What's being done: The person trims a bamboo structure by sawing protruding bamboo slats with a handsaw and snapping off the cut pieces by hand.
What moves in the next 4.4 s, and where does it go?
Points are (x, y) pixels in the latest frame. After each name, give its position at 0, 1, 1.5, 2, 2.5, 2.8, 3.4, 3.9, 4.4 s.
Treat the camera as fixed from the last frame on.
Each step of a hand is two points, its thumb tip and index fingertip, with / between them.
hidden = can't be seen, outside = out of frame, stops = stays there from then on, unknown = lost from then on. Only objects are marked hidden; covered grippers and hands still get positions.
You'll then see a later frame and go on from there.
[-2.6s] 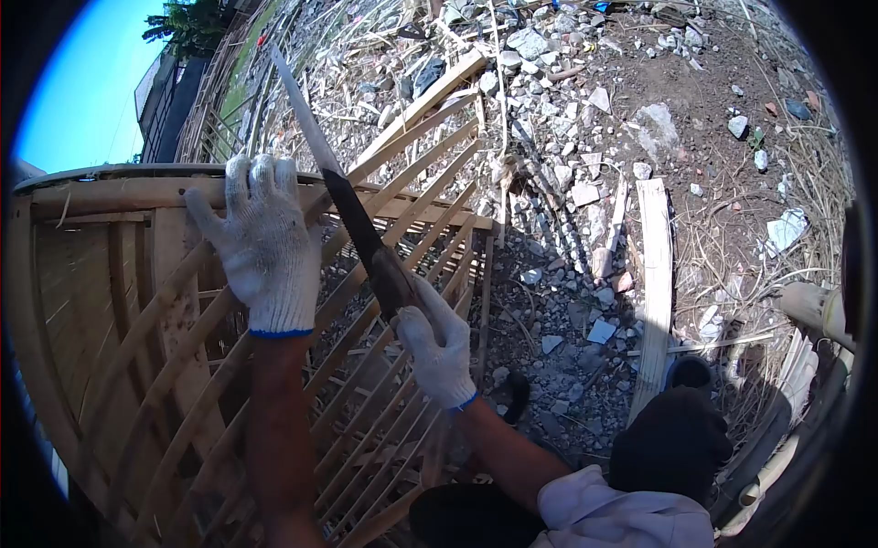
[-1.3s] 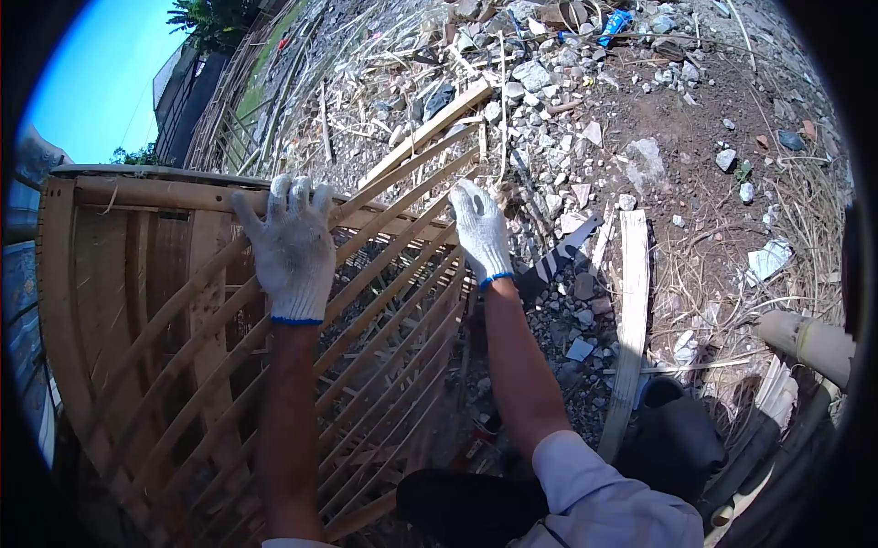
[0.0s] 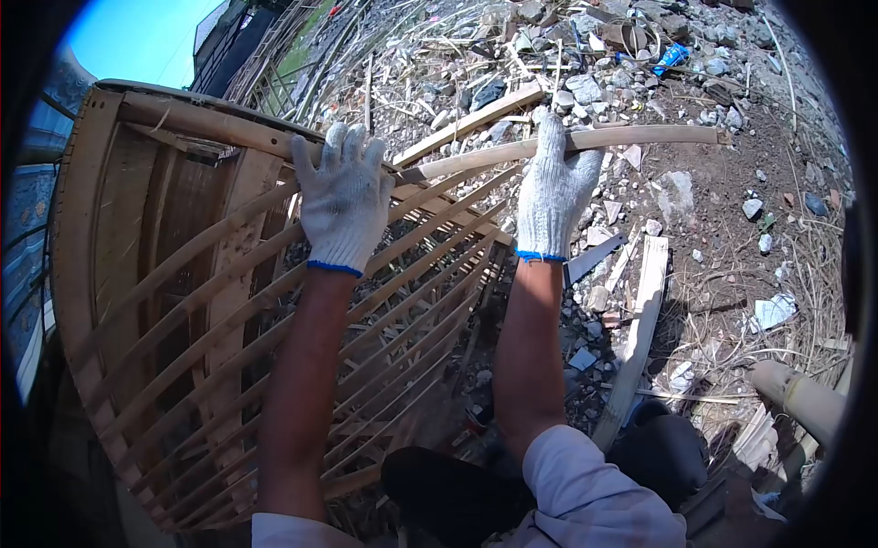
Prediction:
handsaw with wooden handle: (576, 267) (576, 267) (576, 267) (576, 267) (576, 267) (576, 267) (576, 267) (552, 278) (594, 255)
long bamboo slat piece: (562, 141) (565, 200) (479, 302) (516, 303) (500, 367) (471, 362) stops
left hand: (375, 170)/(372, 141) (378, 183)/(365, 142) (382, 182)/(366, 148) (377, 180)/(379, 147) (430, 352)/(428, 332) (434, 382)/(434, 364) (456, 424)/(457, 393) (456, 440)/(450, 417) (447, 422)/(436, 396)
right hand: (549, 116)/(556, 128) (559, 180)/(541, 178) (490, 298)/(467, 296) (534, 296)/(492, 311) (489, 357)/(501, 379) (501, 316)/(512, 318) (481, 335)/(485, 320) (474, 340)/(479, 331) (551, 317)/(574, 299)

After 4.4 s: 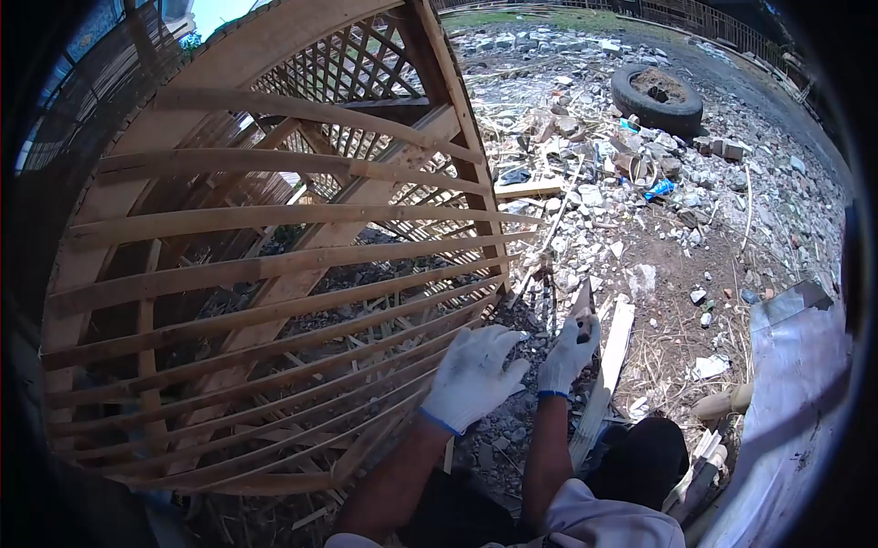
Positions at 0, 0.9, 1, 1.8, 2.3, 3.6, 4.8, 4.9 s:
handsaw with wooden handle: (583, 304) (511, 232) (511, 230) (510, 230) (514, 219) (515, 222) (547, 320) (546, 314)
left hand: (523, 363)/(515, 341) (502, 212)/(467, 216) (502, 212)/(466, 215) (506, 210)/(466, 213) (506, 214)/(466, 216) (503, 206)/(465, 216) (556, 228)/(546, 214) (544, 222)/(533, 211)
right hand: (574, 318)/(584, 314) (521, 293)/(512, 280) (517, 295)/(509, 282) (511, 301)/(501, 291) (517, 276)/(507, 268) (510, 283)/(504, 275) (479, 381)/(494, 366) (476, 389)/(490, 374)

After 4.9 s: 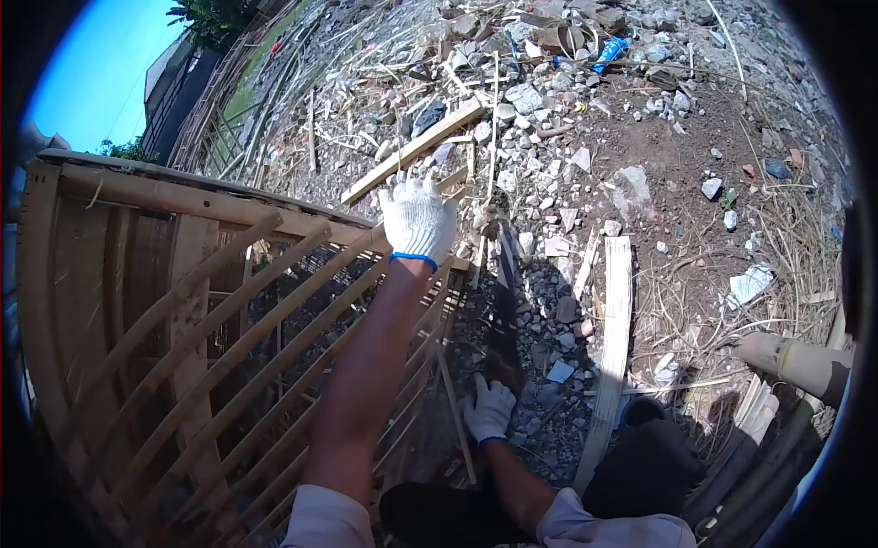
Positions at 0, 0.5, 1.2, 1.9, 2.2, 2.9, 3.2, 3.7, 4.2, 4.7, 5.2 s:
handsaw with wooden handle: (505, 308) (505, 308) (505, 308) (457, 266) (420, 245) (412, 245) (415, 252) (415, 257) (413, 256) (414, 255) (412, 239)
short bamboo slat piece: (442, 185) (473, 194) (525, 322) (425, 462) stops
left hand: (447, 196)/(428, 187) (489, 197)/(465, 203) (483, 359)/(476, 350) (404, 292)/(382, 281) (392, 255)/(367, 276) (399, 243)/(371, 267) stops
right hand: (467, 399)/(478, 376) (465, 401)/(475, 376) (470, 401)/(481, 378) (468, 335)/(473, 319) (439, 303)/(446, 292) (435, 311)/(441, 300) (433, 322)/(439, 317) (429, 320)/(436, 315) (431, 331)/(438, 325) (432, 330)/(437, 329) (427, 313)/(433, 315)

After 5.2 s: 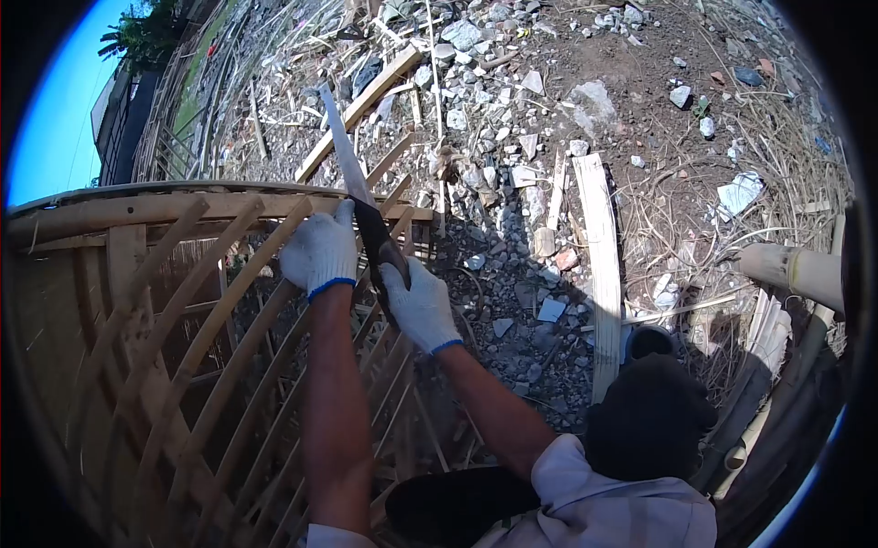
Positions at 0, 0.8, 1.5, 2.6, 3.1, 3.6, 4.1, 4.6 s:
handsaw with wooden handle: (359, 196) (360, 198) (365, 212) (510, 196) stops
short bamboo slat piece: (388, 159) (388, 159) (388, 159) (376, 182) (389, 168) (401, 166) (408, 159) (407, 191)
left hand: (346, 203)/(324, 237) (338, 206)/(326, 240) (328, 200)/(321, 231) (341, 208)/(329, 240) stops
right hand: (388, 272)/(398, 273) (387, 266)/(397, 272) (386, 284)/(399, 286) (385, 141)/(398, 158) (401, 139)/(402, 154) (413, 136)/(418, 152) (407, 135)/(409, 151) (424, 167)/(422, 175)

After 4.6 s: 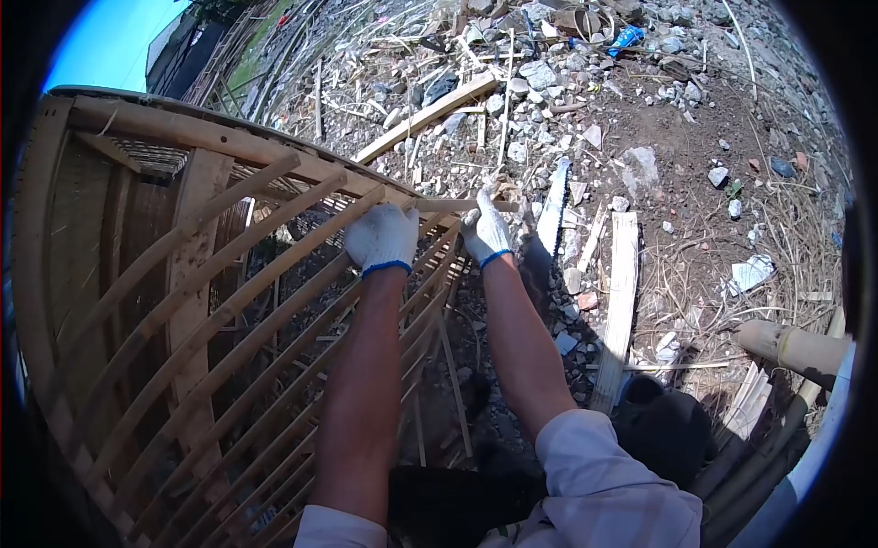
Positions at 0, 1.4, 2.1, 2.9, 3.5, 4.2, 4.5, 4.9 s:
handsaw with wooden handle: (549, 226) (549, 226) (549, 226) (549, 226) (549, 226) (549, 226) (543, 249) (544, 247)
short bamboo slat piece: (466, 205) (483, 239) (526, 278) (537, 319) (515, 316) hidden hidden hidden
thin bamboo sliver: hidden hidden hidden (468, 387) (296, 518) hidden hidden hidden
left hand: (411, 208)/(388, 223) (412, 215)/(386, 224) (438, 328)/(427, 287) (468, 406)/(456, 421) outside (378, 537)/(377, 529) (365, 417)/(350, 391) (439, 250)/(415, 248)
right hand: (484, 188)/(479, 194) (500, 233)/(492, 235) (536, 262)/(519, 276) (571, 276)/(552, 292) (527, 280)/(524, 292) (489, 312)/(503, 299) (503, 321)/(517, 287) (539, 296)/(545, 282)

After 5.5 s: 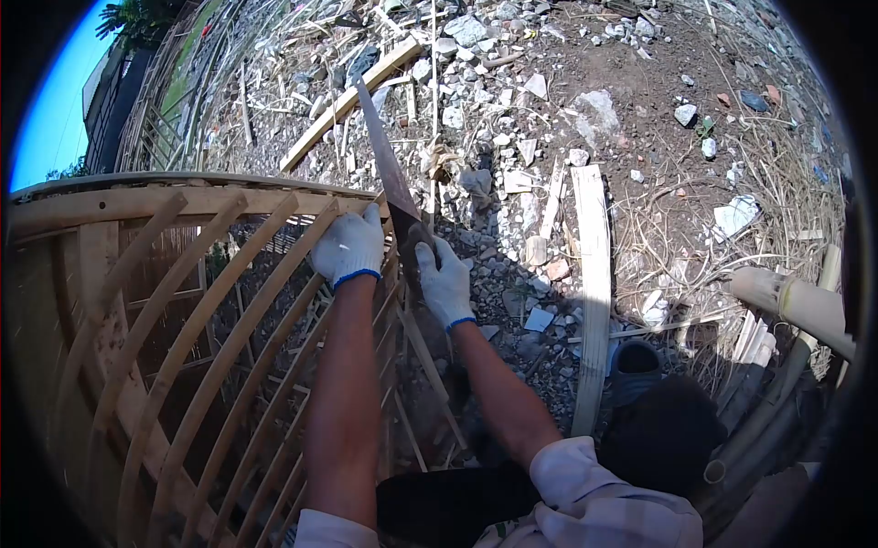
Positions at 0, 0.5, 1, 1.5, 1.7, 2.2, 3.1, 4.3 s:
handsaw with wooden handle: (398, 196) (384, 186) (390, 193) (382, 198) (393, 226) (384, 185) (418, 216) (384, 199)
right hand: (420, 244)/(428, 237) (404, 241)/(415, 240) (414, 251)/(421, 247) (408, 268)/(421, 268) (424, 296)/(433, 292) (403, 235)/(414, 237) (431, 289)/(436, 286) (403, 265)/(415, 266)

